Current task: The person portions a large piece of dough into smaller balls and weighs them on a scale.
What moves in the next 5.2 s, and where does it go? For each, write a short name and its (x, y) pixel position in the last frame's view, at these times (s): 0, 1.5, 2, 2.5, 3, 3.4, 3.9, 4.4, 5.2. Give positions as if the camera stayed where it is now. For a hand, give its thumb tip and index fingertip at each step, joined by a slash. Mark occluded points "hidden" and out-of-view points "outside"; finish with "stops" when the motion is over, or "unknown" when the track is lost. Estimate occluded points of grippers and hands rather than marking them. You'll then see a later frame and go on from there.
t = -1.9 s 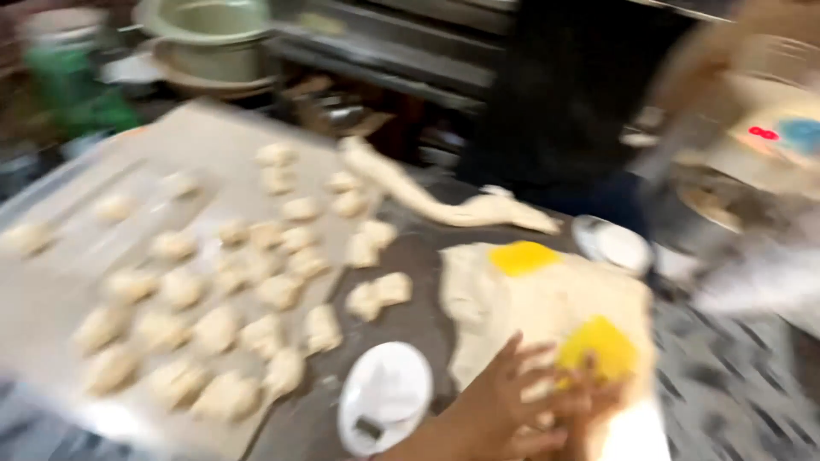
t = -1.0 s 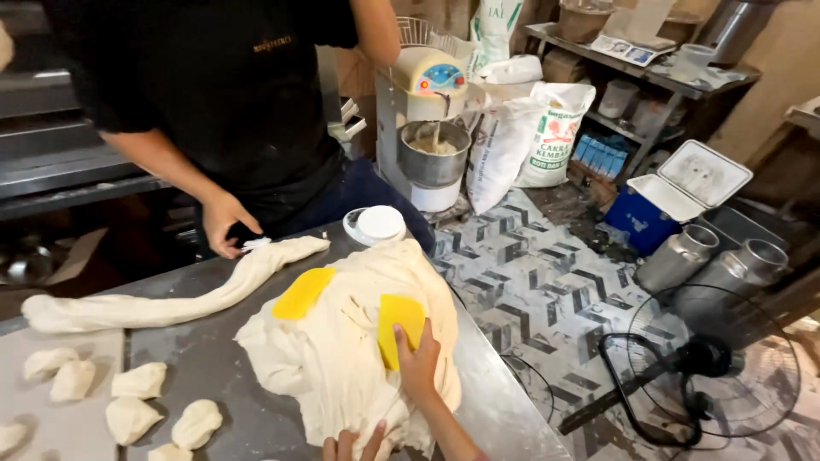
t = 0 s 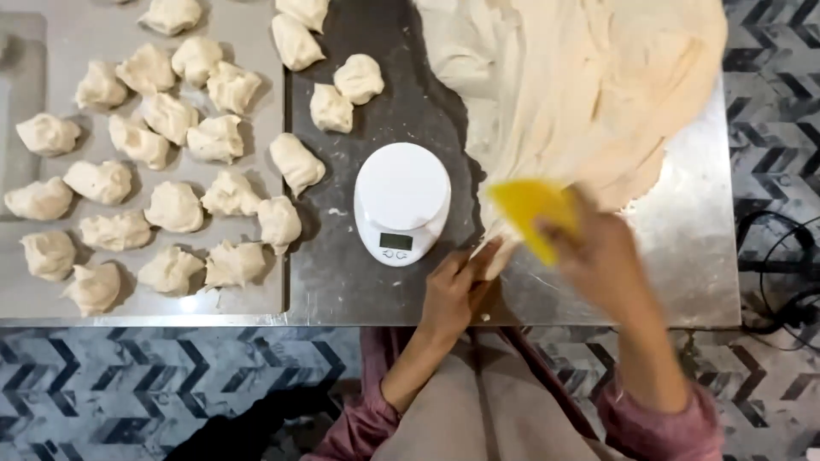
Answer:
yellow dough scraper: (536, 215) (653, 256) (649, 240) (558, 243) (550, 232) (551, 234) (541, 249) (495, 225) (503, 245)
small dough portion: (495, 250) (407, 204) stops
left hand: (489, 279)/(495, 242) (338, 228)/(332, 203) (292, 244)/(267, 230) (520, 265)/(514, 224) (512, 254)/(516, 216) (501, 251)/(514, 228) (482, 275)/(494, 257) (488, 276)/(482, 251) (470, 278)/(472, 255)
right hand: (556, 216)/(563, 194) (647, 256)/(664, 240) (655, 236)/(675, 223) (556, 243)/(577, 231) (549, 233)/(569, 226) (551, 234)/(572, 226) (537, 250)/(560, 242) (495, 238)/(514, 221) (500, 248)/(522, 227)

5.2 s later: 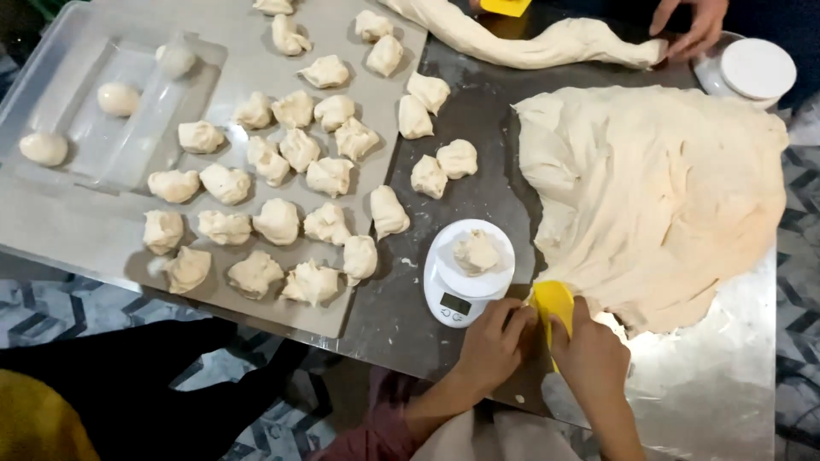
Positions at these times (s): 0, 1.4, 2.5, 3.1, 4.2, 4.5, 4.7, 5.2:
yellow dough scraper: (553, 314) (569, 333) (571, 329) (476, 251) (526, 259) (689, 388) (637, 339) (488, 250)
small dough portion: (475, 252) (475, 252) (475, 252) (459, 251) (450, 242) stops
left hand: (521, 336)/(529, 315) (480, 274)/(485, 240) (337, 217)/(357, 209) (435, 264)/(447, 231) (435, 266)/(440, 252) (603, 321)/(603, 279) (556, 317)/(568, 297) (436, 264)/(427, 227)
right hand: (551, 316)/(575, 302) (561, 328)/(585, 316) (565, 325)/(590, 321) (477, 250)/(508, 229) (536, 258)/(556, 243) (725, 398)/(739, 348) (652, 333)/(686, 320) (488, 255)/(507, 242)

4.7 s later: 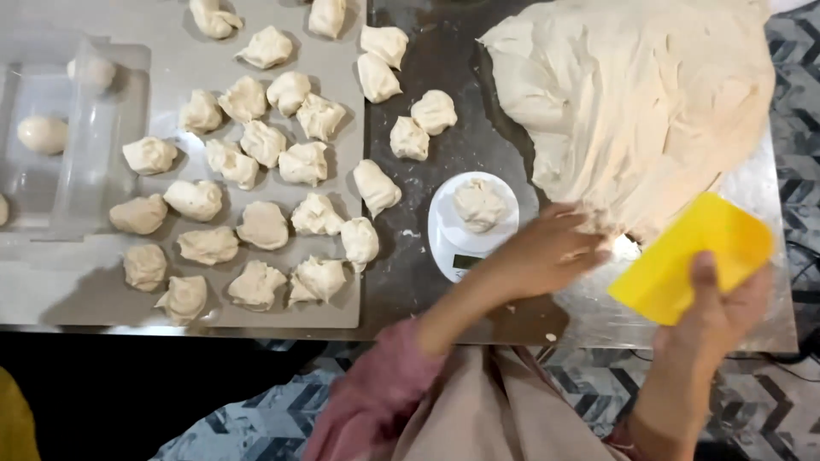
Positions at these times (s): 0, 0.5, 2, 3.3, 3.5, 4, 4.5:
yellow dough scraper: (689, 259) (517, 205) (748, 247) (579, 246) (623, 244) (594, 249) (564, 235)
left hand: (596, 256)/(602, 234) (466, 231)/(450, 195) (650, 232)/(627, 199) (522, 229)/(471, 177) (544, 261)/(543, 238) (562, 265)/(564, 250) (515, 239)/(512, 217)
right hand: (705, 249)/(737, 229) (519, 209)/(536, 192) (765, 247)/(795, 231) (580, 237)/(588, 221) (630, 232)/(639, 209) (604, 242)/(623, 229) (566, 242)/(583, 223)

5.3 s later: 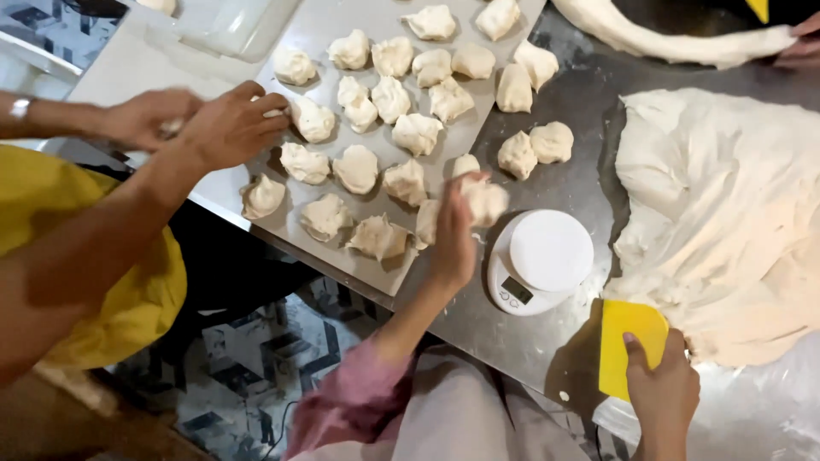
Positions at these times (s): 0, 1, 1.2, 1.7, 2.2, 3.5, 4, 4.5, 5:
yellow dough scraper: (632, 346) (793, 458) (763, 406) (657, 321) (640, 364) (564, 279) (719, 337) (713, 402) (702, 334)
large mass of dough: (724, 218) (724, 218) (762, 217) (771, 237) (779, 240) (779, 240) (779, 240) (779, 240) (795, 243)
small dough portion: (483, 201) (432, 285) stops
small dough portion: hidden hidden hidden (615, 343) (598, 330) (549, 259) stops
left hand: (463, 203)/(482, 182) (698, 363)/(752, 323) (663, 341)/(720, 327) (601, 377)/(626, 357) (584, 339)/(600, 316) (505, 259)/(506, 231) (621, 353)/(631, 315) (691, 317)/(703, 302) (632, 358)/(639, 350)
right hand: (628, 339)/(658, 342) (801, 450)/outside (768, 404)/(798, 420) (663, 320)/(687, 296) (639, 371)/(664, 369) (570, 276)/(600, 265) (723, 327)/(746, 313) (717, 401)/(734, 414) (705, 337)/(732, 336)

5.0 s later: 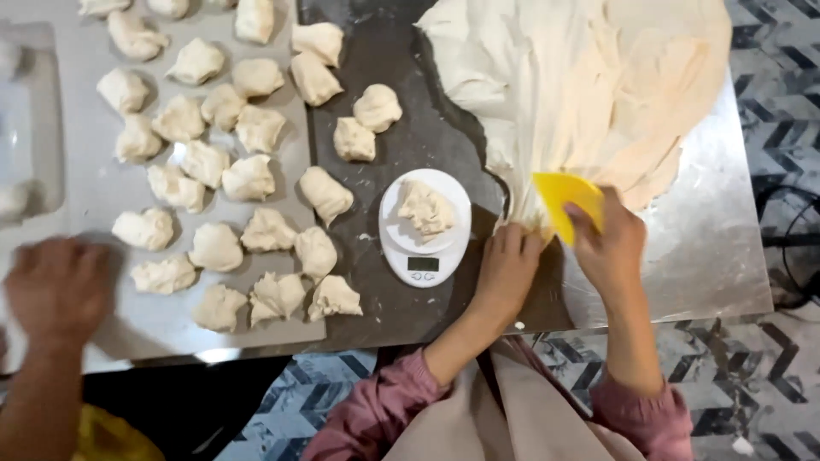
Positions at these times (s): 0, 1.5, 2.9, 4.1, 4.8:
yellow dough scraper: (568, 204) (440, 216) (661, 250) (548, 246) (511, 258)
large mass of dough: (587, 90) (538, 109) stops
left hand: (533, 254)/(533, 245) (440, 246)/(416, 227) (540, 282)/(541, 253) (498, 263)/(505, 231) (471, 255)/(475, 242)
right hand: (571, 205)/(588, 193) (462, 224)/(464, 213) (677, 241)/(697, 231) (551, 231)/(574, 213) (511, 253)/(538, 241)

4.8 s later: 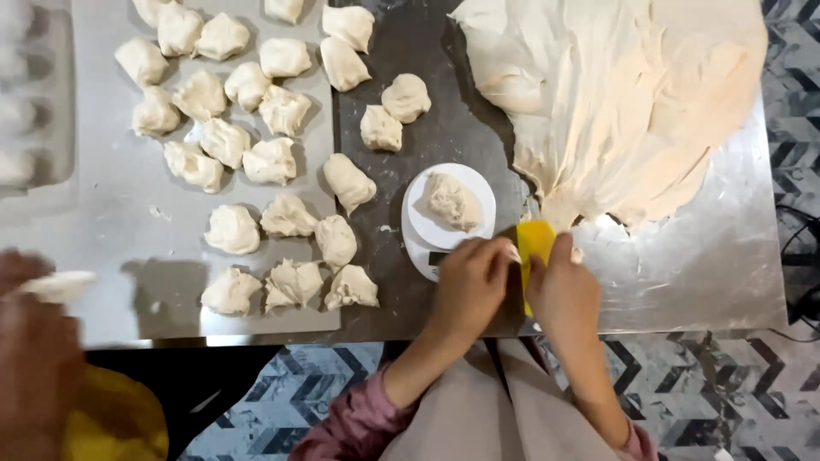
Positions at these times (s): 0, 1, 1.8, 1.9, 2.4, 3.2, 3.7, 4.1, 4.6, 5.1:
yellow dough scraper: (534, 259) (559, 263) (541, 259) (540, 258) (541, 250) (541, 247) (652, 281) (540, 237) (590, 317) (545, 257)
small dough portion: (451, 201) (451, 201) (451, 201) (451, 201) (419, 171) (245, 84) (79, 1) stops
small dough portion: hidden hidden hidden hidden hidden hidden (562, 261) (527, 253) (514, 264) (463, 204)
left hand: (498, 252)/(503, 239) (379, 210)/(377, 185) (495, 224)/(472, 173) (490, 220)/(455, 166) (398, 150)/(416, 151) (224, 163)/(182, 140) (569, 284)/(568, 249) (552, 289)/(533, 239) (495, 237)/(500, 233) (430, 212)/(413, 153)
right hand: (535, 254)/(564, 243) (553, 253)/(578, 249) (536, 246)/(556, 229) (538, 246)/(557, 230) (539, 239)/(557, 217) (544, 241)/(561, 236) (662, 273)/(682, 266) (546, 238)/(554, 217) (600, 308)/(606, 298) (553, 245)/(560, 239)

